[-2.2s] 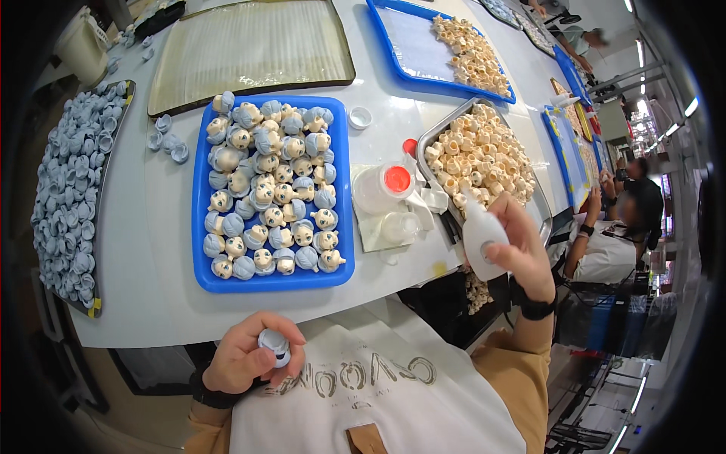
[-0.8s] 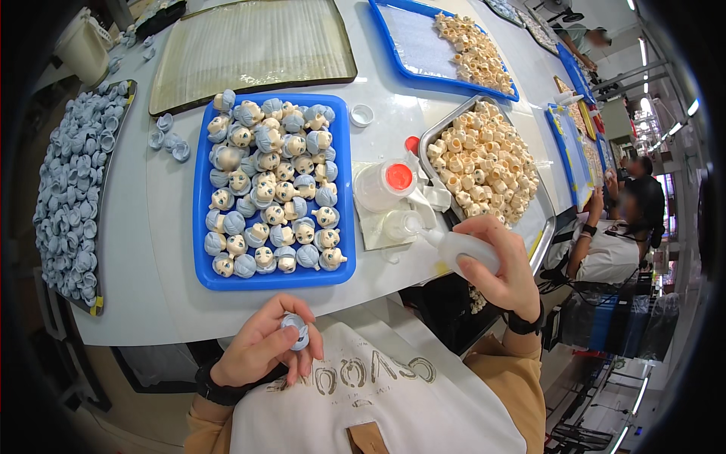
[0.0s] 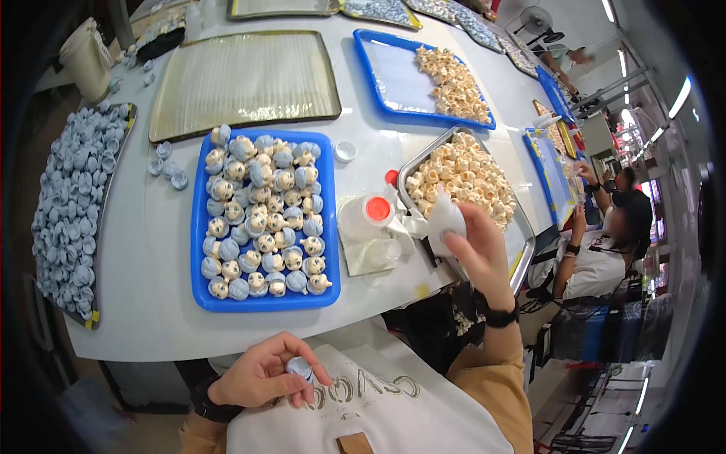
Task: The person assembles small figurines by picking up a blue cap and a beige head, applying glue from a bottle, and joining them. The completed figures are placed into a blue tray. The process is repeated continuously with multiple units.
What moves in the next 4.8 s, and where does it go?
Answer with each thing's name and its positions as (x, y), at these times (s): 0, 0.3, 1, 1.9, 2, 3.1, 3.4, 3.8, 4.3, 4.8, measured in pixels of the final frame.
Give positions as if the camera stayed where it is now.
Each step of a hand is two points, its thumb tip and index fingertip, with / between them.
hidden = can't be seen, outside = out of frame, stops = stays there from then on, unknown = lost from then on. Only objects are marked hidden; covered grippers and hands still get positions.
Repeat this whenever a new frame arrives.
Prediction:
white glue squeeze bottle: (446, 225) (386, 154) (373, 163) stops
light blue hair cap: (299, 370) (297, 378) (282, 361) (312, 360) (312, 360) (299, 336) (304, 342) (308, 341) (317, 335) (309, 336)
light blue hair cap: hidden hidden hidden (293, 361) (293, 361) (271, 347) (272, 343) (274, 340) stops
beige figurine head: hidden hidden hidden (329, 343) (328, 344) (398, 250) (399, 251) (403, 253) (360, 337) (319, 336)
left hand: (304, 380)/(312, 361) (295, 386)/(312, 367) (265, 347)/(295, 351) (314, 365)/(330, 356) (313, 365)/(329, 356) (297, 352)/(303, 320) (305, 356)/(305, 324) (309, 355)/(304, 321) (317, 356)/(309, 317) (314, 349)/(302, 304)
right hand: (447, 236)/(446, 208) (385, 164)/(396, 145) (496, 275)/(496, 262) (331, 364)/(330, 337) (331, 363)/(328, 336) (400, 260)/(404, 242) (402, 263)/(408, 246) (405, 264)/(415, 248) (358, 343)/(367, 319) (324, 357)/(314, 322)

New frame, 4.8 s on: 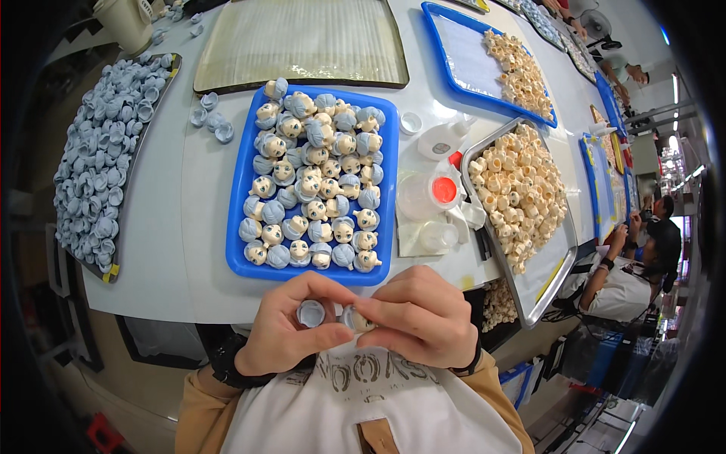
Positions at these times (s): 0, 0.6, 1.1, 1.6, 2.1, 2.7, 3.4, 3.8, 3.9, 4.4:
light blue hair cap: (311, 313) (309, 321) (318, 319) (326, 316) (356, 335) (356, 325) (355, 326) (354, 315) (356, 313) (366, 313)
beige figurine head: (362, 320) (353, 326) (270, 96) hidden hidden hidden hidden hidden hidden hidden
beige figurine head: hidden hidden hidden (516, 270) (370, 335) (456, 263) (456, 240) (462, 242) (459, 241) (384, 321)
left hand: (353, 332)/(347, 281) (358, 337)/(359, 272) (265, 103)/(274, 79) (334, 333)/(357, 302) (353, 343)/(377, 318) (344, 332)/(372, 305) (347, 344)/(362, 305) (346, 337)/(356, 294) (346, 332)/(354, 288) (349, 322)/(366, 290)
right hand: (362, 343)/(361, 304) (347, 348)/(351, 297) (544, 277)/(565, 255) (517, 274)/(526, 266) (367, 349)/(377, 327) (450, 280)/(461, 258) (458, 252)/(465, 234) (462, 254)/(474, 237) (461, 255)/(474, 238) (392, 327)/(393, 315)

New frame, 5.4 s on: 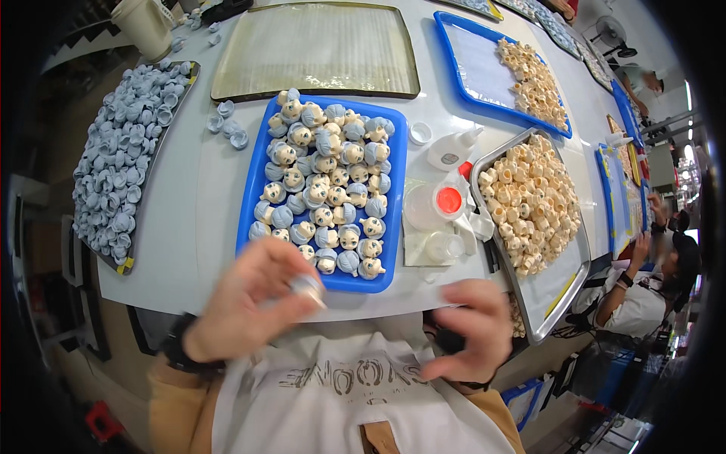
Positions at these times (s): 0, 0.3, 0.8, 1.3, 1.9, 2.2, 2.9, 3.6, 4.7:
metal tray of beige heads: (533, 221) (533, 221) (533, 221) (533, 221) (533, 221) (533, 221) (528, 221) (526, 245) (531, 233)
light blue hair cap: (303, 285) (291, 150) hidden hidden hidden hidden hidden hidden hidden
light blue hair cap: hidden hidden hidden hidden hidden (275, 333) (292, 342) (312, 343) (338, 333)
beige figurine head: (312, 297) (298, 161) hidden hidden hidden hidden hidden hidden hidden
beige figurine head: hidden hidden hidden hidden hidden (568, 236) (580, 273) (561, 319) (355, 336)
left hand: (317, 304)/(311, 265) (300, 165)/(298, 147) (256, 139)/(255, 95) (235, 140)/(231, 105) (204, 208)/(191, 239) (278, 337)/(284, 339) (288, 331)/(310, 343) (313, 358)/(315, 324) (346, 345)/(360, 329)
right hand: (412, 363)/(436, 308) (507, 313)/(515, 280) (520, 299)/(523, 277) (542, 302)/(544, 282) (568, 246)/(575, 231) (567, 236)/(572, 233) (584, 274)/(577, 270) (563, 320)/(563, 314) (369, 349)/(368, 333)

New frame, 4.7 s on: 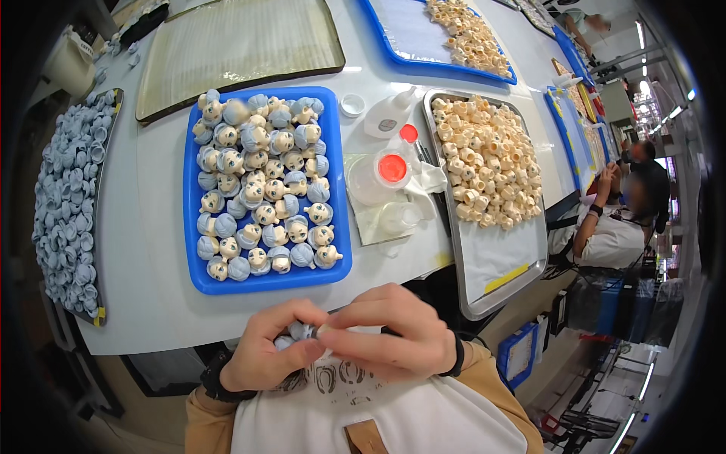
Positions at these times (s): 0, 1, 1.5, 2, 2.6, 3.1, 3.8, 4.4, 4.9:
light blue hair cap: (309, 333) (314, 321) (316, 322) (317, 316) (329, 319) (324, 330) (318, 338) hidden hidden
beige figurine head: (323, 334) (427, 221) (415, 217) (420, 220) (358, 324) (336, 333) (330, 341) (302, 344) hidden
left hand: (319, 344)/(330, 323) (299, 331)/(321, 303) (307, 337)/(321, 308) (312, 329)/(319, 293) (316, 325)/(321, 292) (312, 312)/(326, 315) (314, 299)/(339, 312) (308, 362)/(306, 334) (252, 177)/(261, 104)
right hand: (343, 343)/(334, 330) (436, 232)/(435, 212) (422, 226)/(420, 208) (425, 229)/(429, 214) (359, 333)/(365, 318) (353, 343)/(336, 326) (318, 352)/(313, 315) (321, 385)/(305, 320) (534, 251)/(540, 237)

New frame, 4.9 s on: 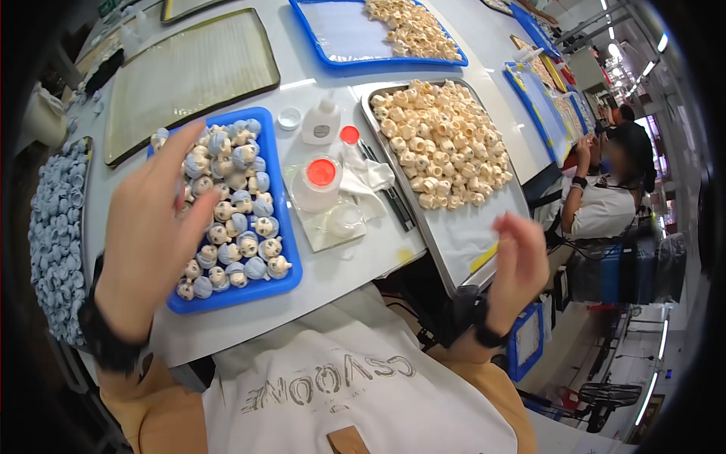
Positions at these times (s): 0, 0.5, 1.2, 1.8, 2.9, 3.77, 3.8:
light blue hair cap: hidden (268, 369) (267, 346) (282, 340) (290, 333) stops
light blue hair cap: hidden (238, 379) (252, 360) (249, 351) stops
beige figurine head: hidden hidden (291, 339) (373, 220) (369, 220) (297, 335) (297, 336)
left hand: (199, 203)/(196, 135) (273, 388)/(289, 360) (285, 358)/(288, 332) (282, 357)/(294, 322) (292, 354)/(289, 314) (296, 357)/(278, 319) (296, 358)/(279, 320)
right hand: (501, 234)/(505, 218) (482, 213)/(492, 206) (308, 341)/(282, 331) (381, 229)/(373, 205) (380, 232)/(378, 212) (317, 347)/(289, 324) (317, 351)/(288, 326)

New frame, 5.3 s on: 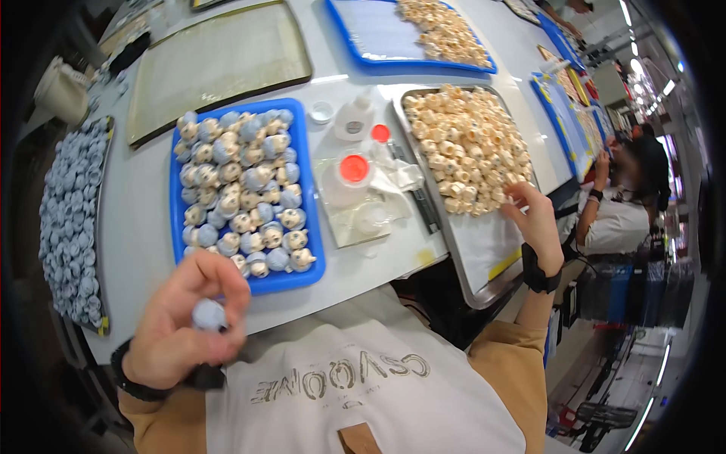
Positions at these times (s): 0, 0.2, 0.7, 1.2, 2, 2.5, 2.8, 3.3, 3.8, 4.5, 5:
light blue hair cap: (209, 316) (247, 338) (263, 332) (279, 326) (299, 332) (291, 310) (301, 313) (301, 317) (300, 323) (259, 322) (227, 134)
light blue hair cap: hidden (226, 364) hidden hidden (258, 341) (260, 335) (262, 331) (260, 330) (266, 335) (229, 330) hidden
beige figurine head: hidden (520, 212) (458, 251) (302, 325) (393, 213) (398, 217) (385, 257) (315, 320) (312, 325) (275, 322) (238, 136)
left hand: (220, 345)/(240, 285) (241, 323)/(279, 330) (274, 337)/(314, 320) (286, 331)/(315, 302) (288, 331)/(308, 309) (296, 334)/(302, 291) (303, 335)/(300, 282) (308, 340)/(293, 297) (310, 336)/(296, 279) (274, 341)/(274, 306) (227, 148)/(231, 116)
right hand: (508, 208)/(509, 191) (520, 219)/(523, 206) (311, 354)/(288, 337) (305, 345)/(296, 306) (396, 228)/(396, 204) (400, 229)/(407, 207) (379, 272)/(385, 241) (323, 340)/(311, 303) (303, 346)/(296, 299) (339, 367)/(332, 307) (513, 219)/(514, 194)

